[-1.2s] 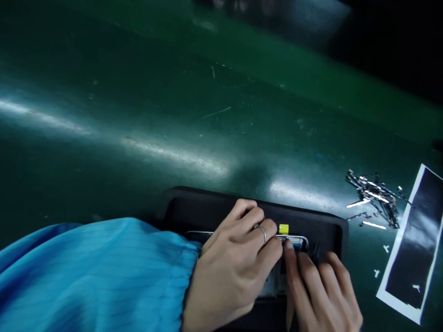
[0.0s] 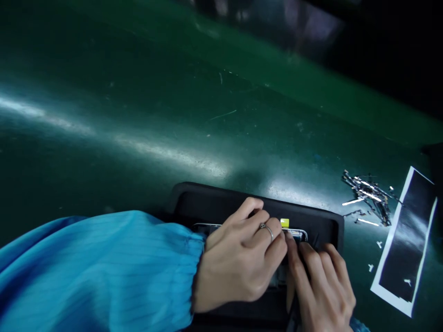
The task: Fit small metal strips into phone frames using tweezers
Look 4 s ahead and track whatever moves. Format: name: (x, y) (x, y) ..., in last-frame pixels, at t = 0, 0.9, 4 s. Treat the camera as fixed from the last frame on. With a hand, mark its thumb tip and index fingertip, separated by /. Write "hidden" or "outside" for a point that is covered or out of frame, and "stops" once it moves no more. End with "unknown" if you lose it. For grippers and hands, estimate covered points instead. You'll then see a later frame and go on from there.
black tweezers: (305, 277) (301, 286) (291, 262)
left hand: (285, 239)/(281, 241) (264, 226)/(265, 243) (259, 217)/(245, 240)
right hand: (296, 267)/(286, 241) (297, 269)/(286, 238) (286, 266)/(273, 234)

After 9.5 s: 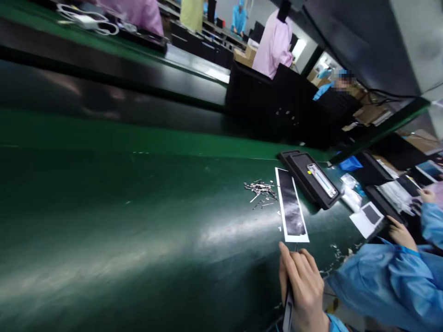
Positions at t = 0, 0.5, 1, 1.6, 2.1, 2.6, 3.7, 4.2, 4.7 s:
black tweezers: (289, 304) (331, 224) (311, 215) (330, 249) (374, 325) (308, 251) (291, 227) (303, 243) (315, 252)
black tray: (313, 179) (313, 179) (318, 180) (321, 189) (263, 218) (161, 269) (201, 247) stops
silver phone frame with blue tape: (321, 180) (321, 180) (323, 181) (327, 194) (268, 227) (159, 288) (206, 282) stops
small metal strip: hidden hidden hidden hidden hidden hidden hidden (276, 220) (294, 266)
right hand: (289, 265)/(283, 241) (325, 215)/(330, 209) (314, 203)/(319, 199) (307, 216)/(313, 212) (368, 280)/(357, 269) (297, 234)/(294, 230) (282, 213)/(277, 211) (284, 228)/(278, 228) (294, 270)/(300, 256)

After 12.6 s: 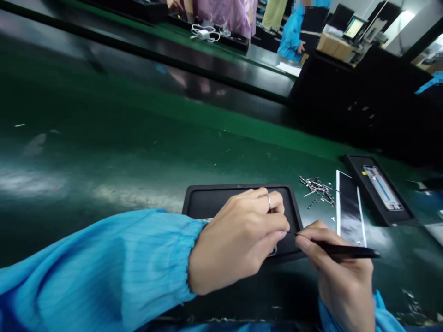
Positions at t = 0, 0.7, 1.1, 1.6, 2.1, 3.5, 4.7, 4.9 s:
black tweezers: (339, 250) (298, 234) (270, 263) (257, 269) (253, 268) (250, 264) (254, 260) (252, 261)
small metal strip: (291, 231) (255, 214) (255, 215) (255, 217) (256, 217) hidden hidden hidden
left hand: (283, 228)/(284, 244) (253, 213)/(253, 224) (253, 212)/(250, 224) (252, 210)/(248, 225) (251, 210)/(248, 226) (249, 213)/(247, 226) (254, 215)/(251, 224) (253, 213)/(252, 220)
right hand: (301, 241)/(298, 245) (279, 227)/(276, 229) (278, 250)/(264, 236) (270, 249)/(256, 237) (270, 252)/(255, 236) (267, 246)/(255, 234) stops

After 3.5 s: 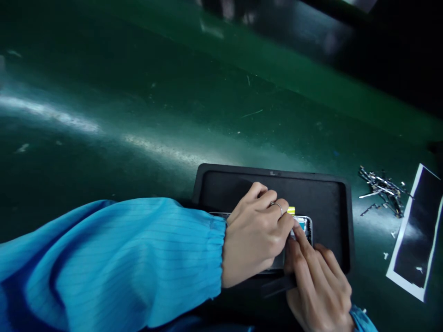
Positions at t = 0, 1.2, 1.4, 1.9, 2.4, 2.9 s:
left hand: (286, 218)/(280, 233) (300, 234)/(286, 232) (295, 226)/(287, 225) (287, 218)/(281, 225) (281, 209)/(275, 218) (277, 210)/(271, 218)

